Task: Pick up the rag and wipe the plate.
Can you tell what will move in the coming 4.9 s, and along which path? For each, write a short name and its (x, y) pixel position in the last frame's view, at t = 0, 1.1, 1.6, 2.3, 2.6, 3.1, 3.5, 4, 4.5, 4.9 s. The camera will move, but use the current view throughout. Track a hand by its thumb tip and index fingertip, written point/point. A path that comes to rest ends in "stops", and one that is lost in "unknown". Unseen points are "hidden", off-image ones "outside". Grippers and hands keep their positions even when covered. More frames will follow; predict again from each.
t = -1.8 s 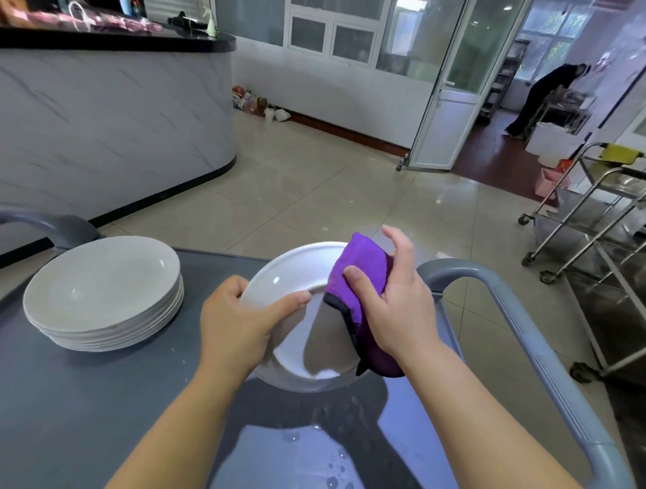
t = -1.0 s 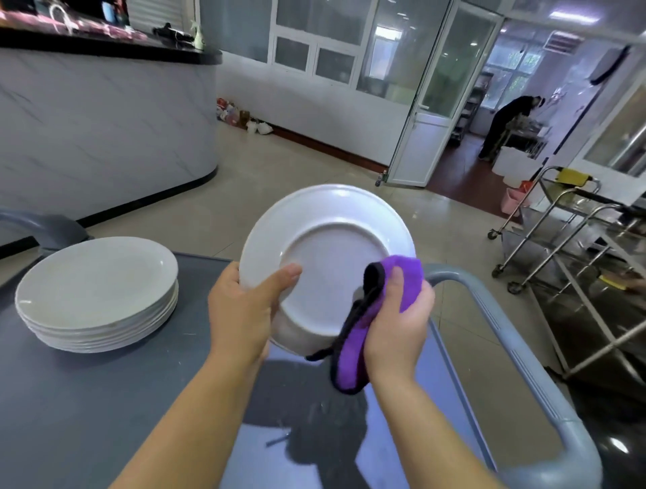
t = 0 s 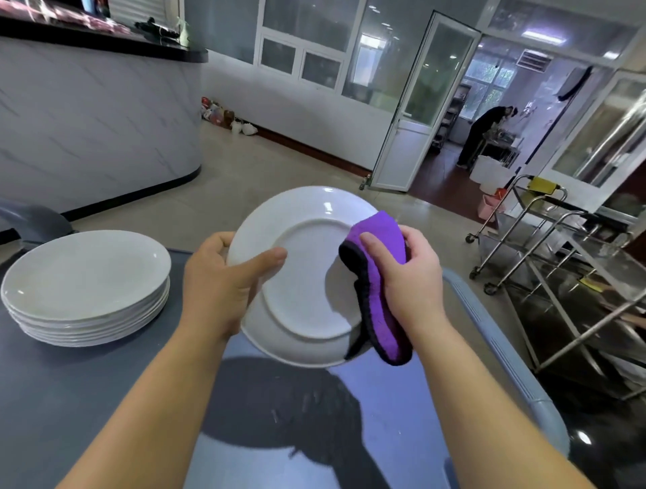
purple rag with black trim: (376, 282) (366, 264) (363, 278) (345, 317) (337, 308) (283, 316) (308, 307) (347, 349) (364, 359) (309, 352)
single white plate: (313, 276) (302, 253) (300, 261) (267, 269) (281, 280) (256, 278) (280, 293) (283, 281) (295, 296) (268, 273)
left hand: (291, 256)/(255, 245) (270, 245)/(241, 242) (260, 246)/(244, 243) (221, 239)/(222, 251) (251, 250)/(246, 260) (218, 247)/(213, 268) (260, 264)/(251, 280) (260, 257)/(251, 261) (299, 315)/(296, 316) (207, 272)/(180, 267)
right hand: (367, 231)/(380, 228) (359, 212)/(368, 215) (356, 232)/(366, 231) (351, 272)/(358, 271) (339, 258)/(335, 266) (278, 321)/(271, 298) (300, 272)/(299, 252) (345, 294)/(335, 287) (356, 292)/(354, 308) (327, 290)/(340, 297)

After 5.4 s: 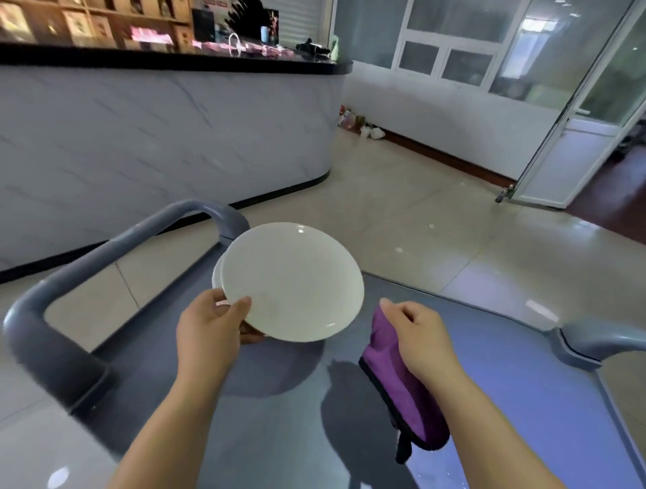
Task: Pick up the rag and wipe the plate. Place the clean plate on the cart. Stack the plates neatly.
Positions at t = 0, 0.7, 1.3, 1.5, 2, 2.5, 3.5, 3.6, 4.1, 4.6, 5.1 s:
purple rag with black trim: (399, 383) (393, 387) (393, 364) (410, 362) (470, 426) (499, 402) outside (531, 483) (535, 459) stops
single white plate: (292, 281) (262, 273) stops
left hand: (243, 299)/(244, 295) (228, 285)/(225, 287) (299, 309)/(287, 302) (389, 363)/(373, 327) (488, 405)/(489, 391) (492, 361)/(507, 359) (509, 436)/(504, 423) (497, 412)/(489, 396) (420, 416)/(408, 406) (279, 384)/(270, 381) (214, 263)/(208, 278)
right hand: (384, 297)/(381, 323) (370, 304)/(369, 317) (396, 332)/(390, 312) (426, 356)/(421, 336) (498, 422)/(501, 373) (547, 431)/(589, 441) (625, 480)/(633, 478) (625, 456)/(623, 442) (522, 423)/(520, 404) (382, 377)/(386, 360) (310, 280)/(325, 289)

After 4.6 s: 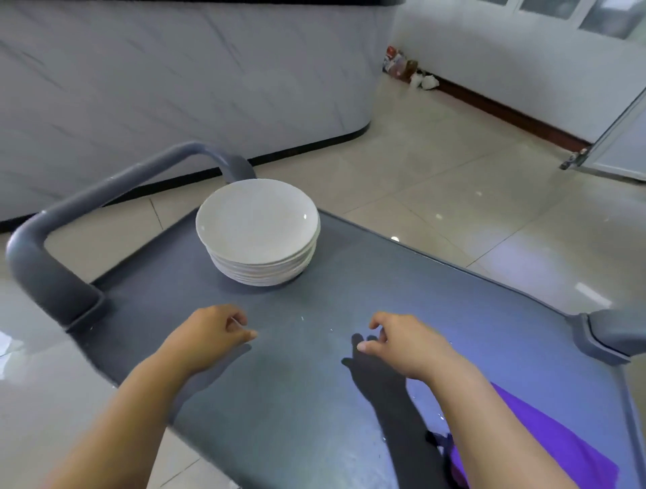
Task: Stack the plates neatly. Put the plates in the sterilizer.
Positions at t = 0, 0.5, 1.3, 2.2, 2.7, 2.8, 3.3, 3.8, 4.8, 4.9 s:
single white plate: (257, 221) (257, 221) (251, 239) (254, 238) (244, 246) (246, 246) (246, 236) (299, 276) hidden hidden
stack of white plates: (260, 252) (260, 252) (251, 243) (254, 241) (245, 244) (247, 244) (247, 229) (306, 265) hidden hidden
left hand: (253, 331)/(246, 328) (202, 207)/(198, 222) (205, 226)/(206, 229) (211, 232)/(202, 230) (201, 244)/(206, 246) (204, 237)/(210, 238) (190, 214)/(207, 208) (234, 246)/(249, 219) unknown
right hand: (358, 339)/(369, 324) (298, 233)/(318, 245) (282, 255)/(295, 260) (284, 251)/(300, 254) (278, 262)/(283, 258) (276, 260)/(283, 258) (269, 262)/(293, 248) (322, 333)/(378, 303) unknown

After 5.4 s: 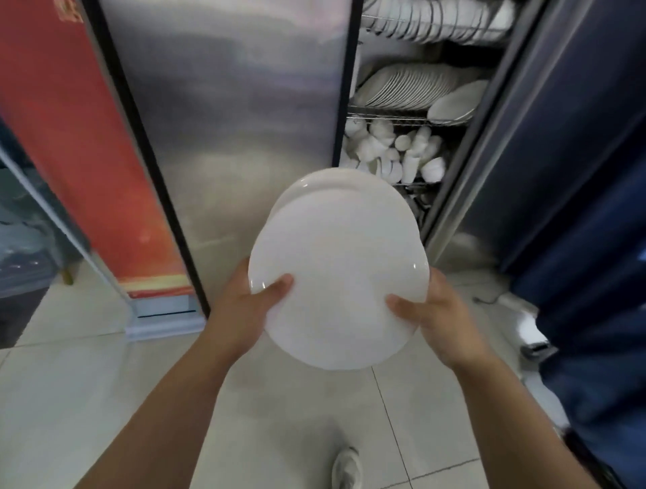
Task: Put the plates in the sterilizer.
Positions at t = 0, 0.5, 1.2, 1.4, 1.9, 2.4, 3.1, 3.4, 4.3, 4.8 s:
single white plate: (339, 278) (407, 145) (413, 104) (425, 98) (442, 92) (445, 97) (439, 93) stops
stack of white plates: (339, 268) (406, 142) (414, 104) (425, 98) (442, 94) (444, 100) (439, 96) (438, 97) (445, 95) (444, 93)
left hand: (290, 275)/(283, 254) (372, 159)/(360, 153) (394, 114)/(389, 113) (400, 113)/(400, 109) (426, 103)/(415, 109) (425, 112)/(420, 114) (436, 119)/(426, 112) (428, 123)/(421, 114) (439, 119)/(427, 122) (433, 116)/(422, 120)
right hand: (388, 303)/(378, 271) (431, 177)/(424, 165) (429, 126)/(436, 121) (439, 117)/(443, 114) (454, 106)/(452, 110) (460, 102)/(466, 108) (454, 97)/(461, 107) (451, 103)/(460, 110) (458, 98)/(475, 95) (448, 102)/(467, 96)

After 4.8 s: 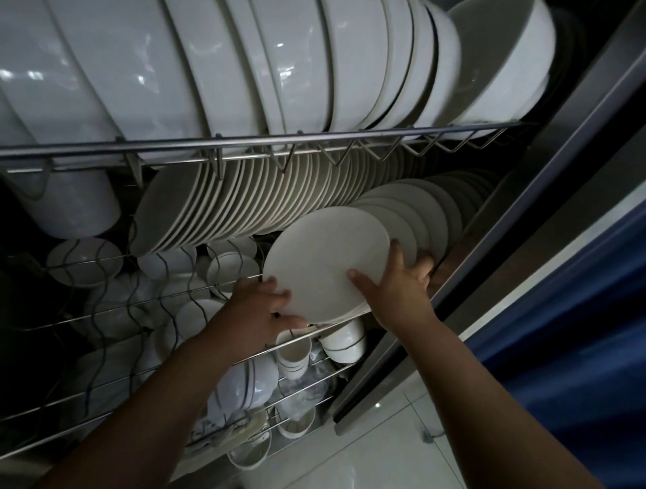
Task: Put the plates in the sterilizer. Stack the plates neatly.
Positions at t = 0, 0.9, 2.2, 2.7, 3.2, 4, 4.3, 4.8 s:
left hand: (315, 320)/(293, 291) (315, 325)/(295, 308) unknown
right hand: (350, 268)/(394, 237) (362, 269)/(391, 236) outside unknown

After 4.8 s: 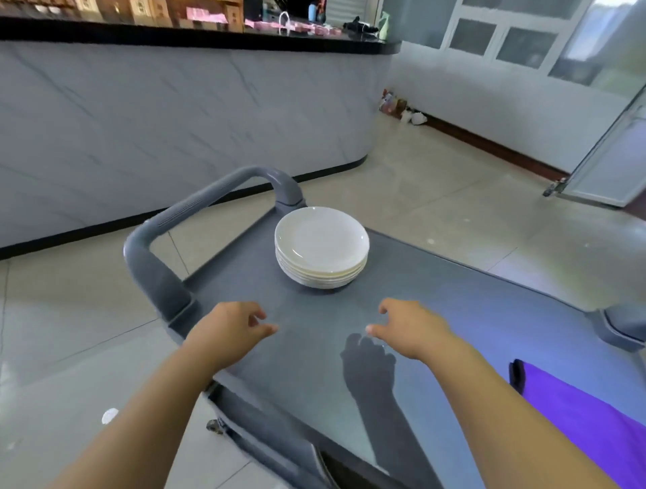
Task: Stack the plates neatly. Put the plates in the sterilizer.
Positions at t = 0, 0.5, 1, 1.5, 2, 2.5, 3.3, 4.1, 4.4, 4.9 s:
stack of white plates: (322, 244) (321, 241) (322, 243) (333, 262) (476, 302) hidden hidden hidden hidden hidden
left hand: (277, 323)/(265, 315) (292, 237)/(279, 244) (292, 243)/(281, 250) (301, 259)/(296, 257) (420, 289)/(421, 276) outside unknown
right hand: (367, 323)/(381, 312) (352, 248)/(364, 259) (349, 253)/(363, 261) (362, 284)/(373, 287) (517, 359)/(540, 354) unknown

